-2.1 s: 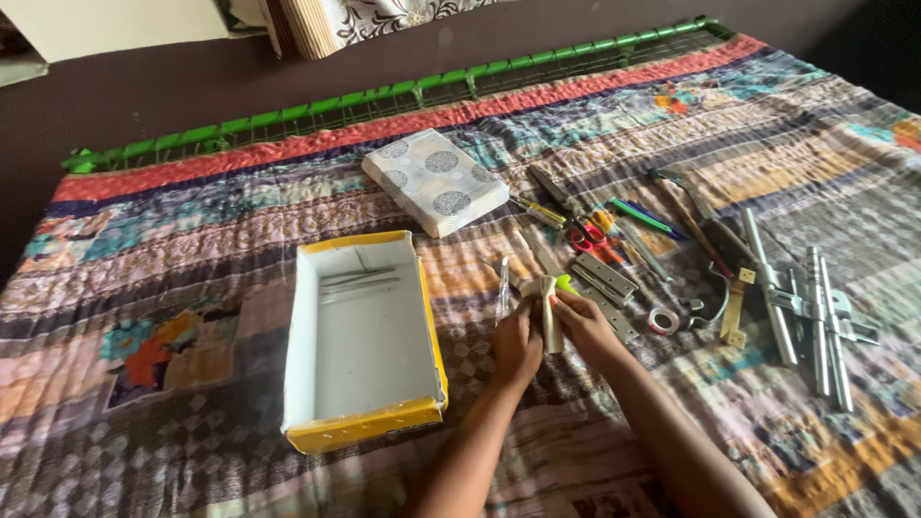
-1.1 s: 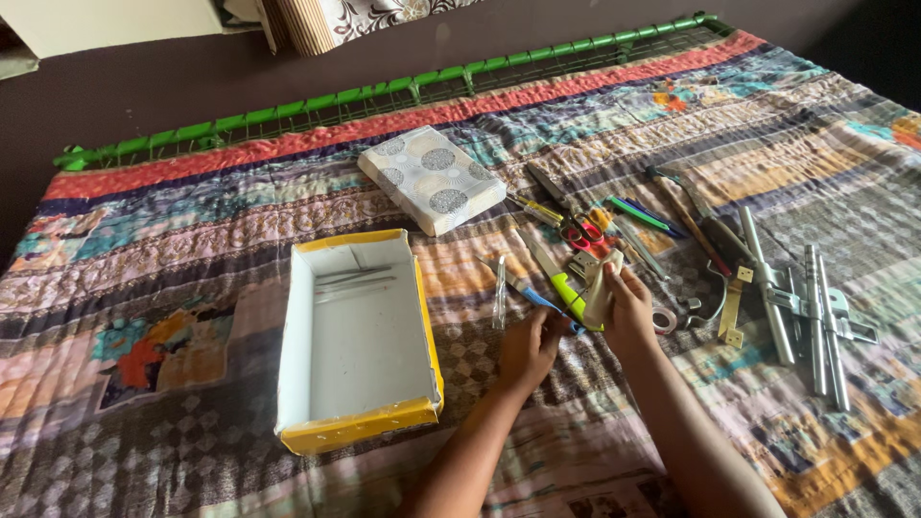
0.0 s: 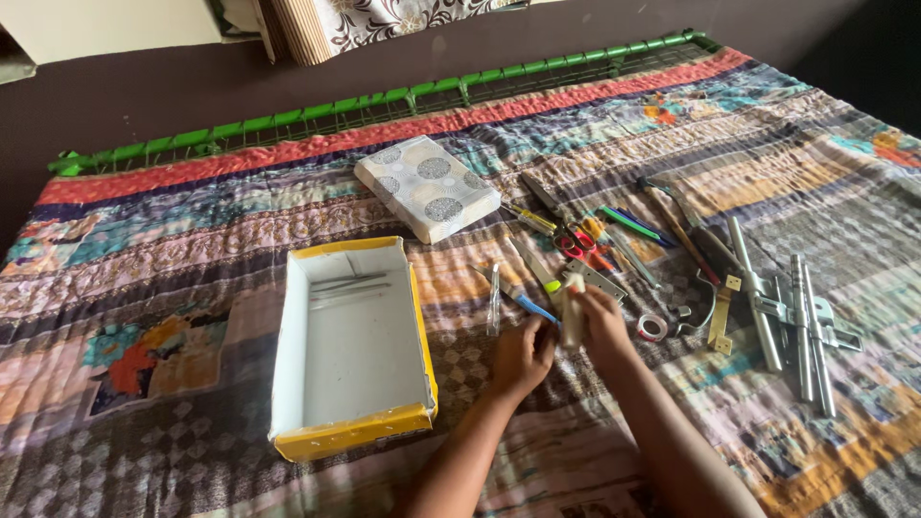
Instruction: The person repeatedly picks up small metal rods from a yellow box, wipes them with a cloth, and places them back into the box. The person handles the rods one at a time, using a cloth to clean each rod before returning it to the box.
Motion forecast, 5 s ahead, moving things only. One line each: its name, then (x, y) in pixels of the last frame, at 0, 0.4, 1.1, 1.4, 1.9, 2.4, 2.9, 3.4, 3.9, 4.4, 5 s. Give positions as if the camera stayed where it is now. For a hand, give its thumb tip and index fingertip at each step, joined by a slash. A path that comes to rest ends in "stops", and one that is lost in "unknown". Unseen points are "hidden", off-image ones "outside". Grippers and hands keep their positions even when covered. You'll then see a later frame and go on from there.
cream wiping cloth: (573, 311) (581, 307) (550, 342) (548, 351) (555, 363) (562, 314) (549, 319) (589, 302) (549, 320) (594, 304) (546, 321)
thin metal rod: hidden hidden (530, 282) (515, 286) (500, 287) (521, 300) (543, 314) (567, 329) (569, 328) (571, 326) (544, 302)
left hand: (556, 330)/(555, 328) (552, 330)/(552, 325) (523, 304)/(525, 300) (520, 304)/(524, 305) (518, 301)/(514, 310) (509, 302)/(515, 307) (536, 317)/(539, 310) (555, 325)/(554, 321) (539, 328)/(537, 312) (558, 327)/(560, 327) (535, 321)/(540, 314)
right hand: (577, 293)/(566, 290) (586, 290)/(574, 289) (544, 317)/(534, 317) (531, 327)/(520, 335) (531, 338)/(528, 325) (557, 302)/(553, 288) (555, 300)/(544, 300) (597, 280)/(586, 276) (548, 303)/(540, 306) (605, 281)/(596, 275) (544, 306)/(538, 306)

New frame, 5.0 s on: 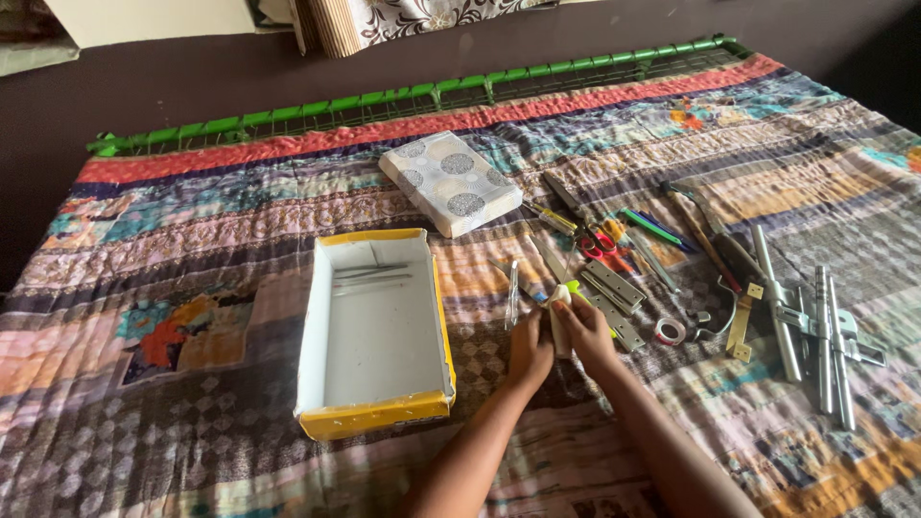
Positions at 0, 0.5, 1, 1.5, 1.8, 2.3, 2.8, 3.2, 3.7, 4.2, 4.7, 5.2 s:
cream wiping cloth: (560, 321) (553, 339) (567, 351) (575, 323) (583, 311) (578, 313) (588, 312) (563, 326) (610, 308) (600, 309) (568, 325) hidden
thin metal rod: (559, 301) (538, 281) (526, 288) (554, 298) (573, 265) (580, 289) (572, 310) (580, 316) (590, 323) (568, 313) (546, 302) (524, 290)
left hand: (549, 319)/(554, 313) (536, 301)/(544, 300) (537, 303)/(536, 303) (555, 310)/(562, 305) (568, 320)/(565, 293) (573, 319)/(557, 298) (563, 318)/(560, 317) (560, 321)/(558, 304) (584, 334)/(584, 332) (563, 328)/(567, 332) (552, 319)/(553, 310) (536, 299)/(542, 296)
right hand: (558, 305)/(552, 305) (547, 315)/(538, 318) (550, 333)/(547, 330) (573, 305)/(562, 310) (586, 290)/(575, 293) (592, 290)/(575, 289) (592, 288)/(582, 288) (564, 303)/(549, 301) (622, 281)/(609, 270) (610, 285)/(593, 283) (567, 301)/(558, 300) (543, 329)/(548, 324)

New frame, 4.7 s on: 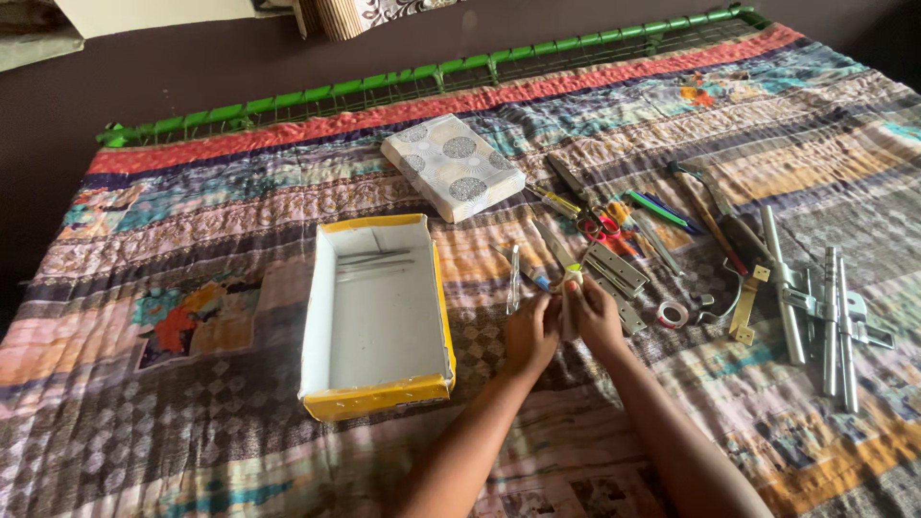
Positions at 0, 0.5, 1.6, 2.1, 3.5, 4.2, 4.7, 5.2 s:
cream wiping cloth: (568, 308) hidden (518, 343) (491, 345) stops
thin metal rod: (549, 287) (524, 276) hidden (411, 329) (416, 332) (292, 281) (295, 282) (287, 281)
left hand: (554, 302)/(556, 294) (538, 283)/(545, 280) (521, 297)/(531, 276) (481, 306)/(486, 304) (328, 271)/(308, 254) (323, 270)/(321, 258) (324, 270)/(325, 257) (326, 273)/(328, 264)
right hand: (571, 285)/(562, 284) (546, 313)/(550, 307) (539, 323)/(541, 313) (556, 305)/(559, 294) (499, 325)/(504, 319) (395, 276)/(395, 277) (392, 278)/(393, 278) (378, 275)/(380, 277)

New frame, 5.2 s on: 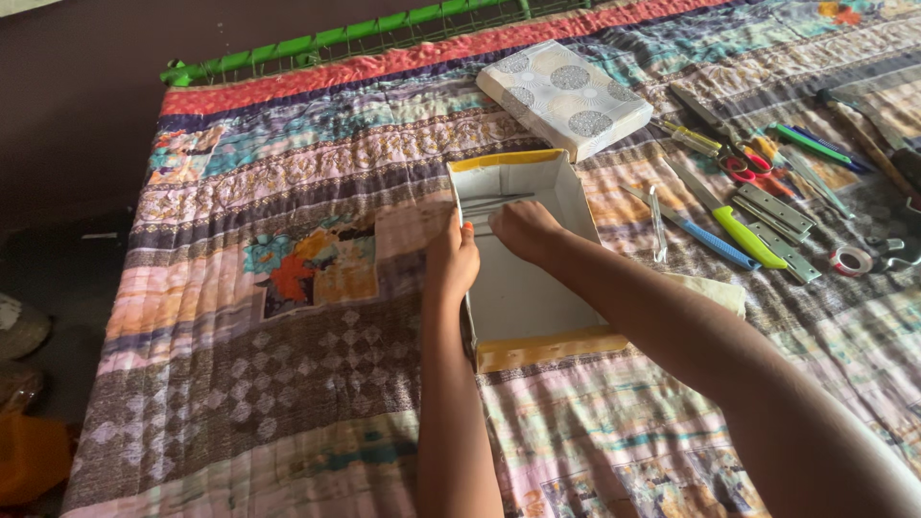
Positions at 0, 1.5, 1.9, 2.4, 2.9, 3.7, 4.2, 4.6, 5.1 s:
right hand: (507, 229)/(508, 230) (524, 247)/(522, 246) (517, 203)/(514, 198) (514, 205)/(512, 207) (505, 201)/(504, 201) (521, 216)/(515, 217) (520, 209)/(513, 204) (520, 209)/(518, 206) (506, 235)/(511, 224)

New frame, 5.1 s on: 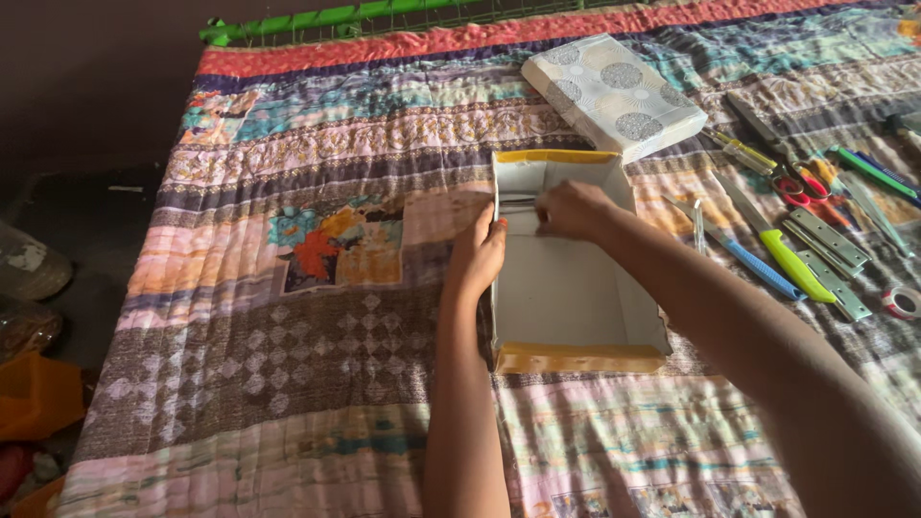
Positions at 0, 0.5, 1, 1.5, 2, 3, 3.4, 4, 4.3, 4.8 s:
bunch of thin metal rods: (699, 227) (699, 227) (699, 227) (699, 227) (699, 227) (763, 244) (779, 272) (782, 270) (783, 268) (760, 241)
left hand: (502, 220)/(491, 203) (504, 219)/(492, 202) (502, 218)/(492, 202) (522, 216)/(490, 188) (764, 328)/(775, 289) (753, 271)/(752, 257) (742, 285)/(751, 271) (745, 282)/(746, 276) (742, 277)/(748, 276) (728, 265)/(722, 265)
right hand: (542, 234)/(548, 222) (544, 213)/(543, 212) (537, 227)/(545, 206) (754, 240)/(755, 233) (717, 330)/(721, 297) (798, 270)/(808, 258) (842, 251)/(839, 248) (865, 254)/(851, 251) (848, 257)/(847, 255) (879, 259)/(906, 236)

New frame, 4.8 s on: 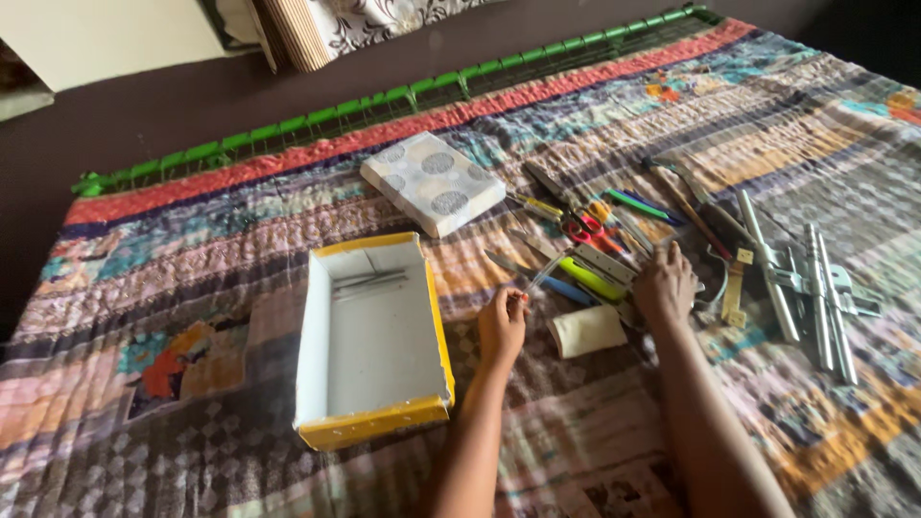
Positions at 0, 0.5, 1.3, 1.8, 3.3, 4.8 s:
cream wiping cloth: (587, 331) (587, 331) (587, 331) (587, 331) (575, 309) (573, 330)
bunch of thin metal rods: (544, 270) (509, 265) stops
thin red-handled tool: hidden hidden (622, 263) (537, 260) (591, 257) (522, 288)
left hand: (523, 295)/(520, 296) (515, 292)/(511, 285) (517, 287)/(509, 284) (536, 287)/(534, 285) (559, 315)/(557, 285) (517, 275)/(529, 283)
right hand: (644, 266)/(657, 244) (646, 252)/(654, 254) (632, 259)/(631, 247) (548, 309)/(546, 290) (583, 285)/(574, 283) (565, 312)/(561, 308)

